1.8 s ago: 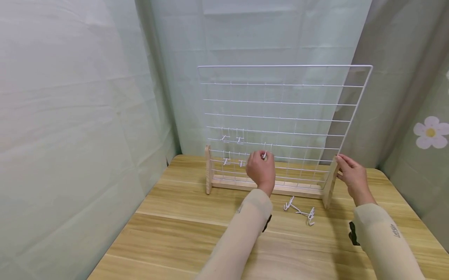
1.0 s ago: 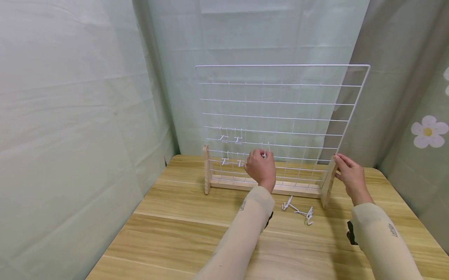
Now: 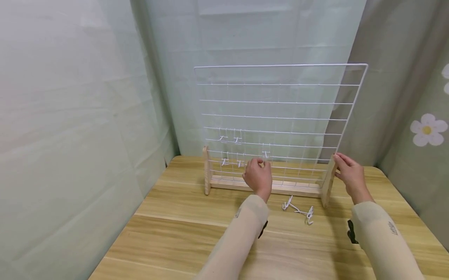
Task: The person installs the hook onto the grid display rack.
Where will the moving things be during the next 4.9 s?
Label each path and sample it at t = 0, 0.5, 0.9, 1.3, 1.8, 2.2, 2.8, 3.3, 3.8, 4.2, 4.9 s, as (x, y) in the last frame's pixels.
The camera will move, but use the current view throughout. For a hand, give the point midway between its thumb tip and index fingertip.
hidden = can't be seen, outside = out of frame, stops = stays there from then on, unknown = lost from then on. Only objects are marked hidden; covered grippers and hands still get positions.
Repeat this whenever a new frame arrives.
left hand: (256, 163) (256, 172) (253, 180) (249, 185) (235, 190) (225, 189) (212, 181) (200, 166) (197, 148) stops

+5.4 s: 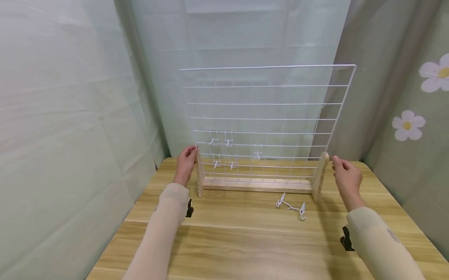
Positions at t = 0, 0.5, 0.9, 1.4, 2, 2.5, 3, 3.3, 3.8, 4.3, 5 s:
right hand: (328, 159) (322, 171) (301, 178) (287, 186) (283, 193) (293, 196) (284, 196) (279, 199) (272, 199) (275, 200) (273, 203)

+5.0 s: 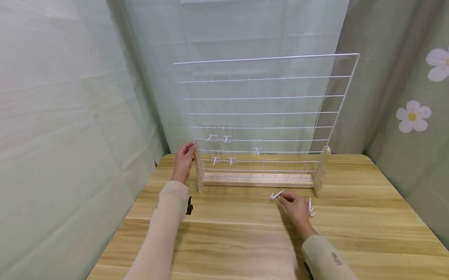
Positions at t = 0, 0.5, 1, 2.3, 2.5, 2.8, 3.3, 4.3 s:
white metal hook: (277, 195) (278, 195) (277, 195) (276, 196) (277, 195) (279, 193) (285, 189) (310, 155)
right hand: (274, 198) (273, 198) (272, 198) (271, 199) (271, 199) (274, 198) (280, 194) (301, 161)

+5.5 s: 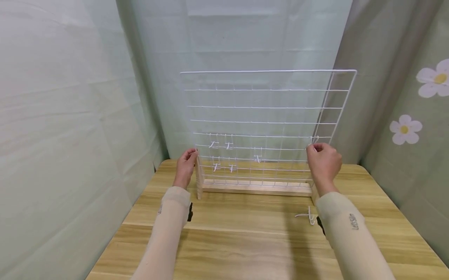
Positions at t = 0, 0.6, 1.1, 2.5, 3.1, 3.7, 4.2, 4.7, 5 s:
white metal hook: (315, 141) (311, 138) (310, 139) (307, 144) stops
right hand: (307, 146) (303, 144) (301, 146) (300, 150) (299, 158) (302, 170) (302, 184) (311, 199) (313, 207)

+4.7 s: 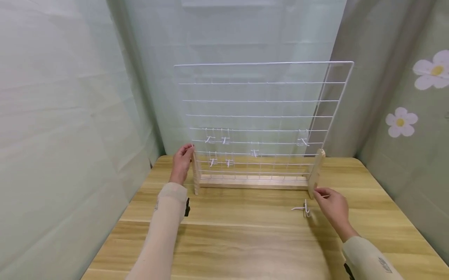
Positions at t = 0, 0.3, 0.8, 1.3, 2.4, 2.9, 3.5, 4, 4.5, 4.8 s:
white metal hook: (305, 208) (305, 208) (305, 208) (299, 208) (300, 207) (295, 210) (289, 213) (282, 214) (282, 214) (280, 220)
right hand: (308, 192) (310, 200) (303, 209) (297, 205) (299, 200) (297, 206) (289, 209) (279, 211) stops

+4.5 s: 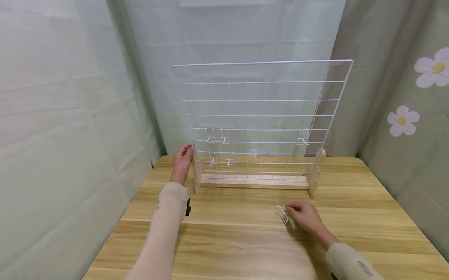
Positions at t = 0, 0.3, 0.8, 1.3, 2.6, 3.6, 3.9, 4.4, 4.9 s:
white metal hook: (282, 214) (280, 219) (280, 219) (278, 219) (279, 207) (282, 173) (278, 163) (274, 149) (275, 145)
right hand: (280, 209) (281, 210) (275, 218) (273, 221) (274, 210) (274, 178) (271, 167) (267, 153) (268, 150)

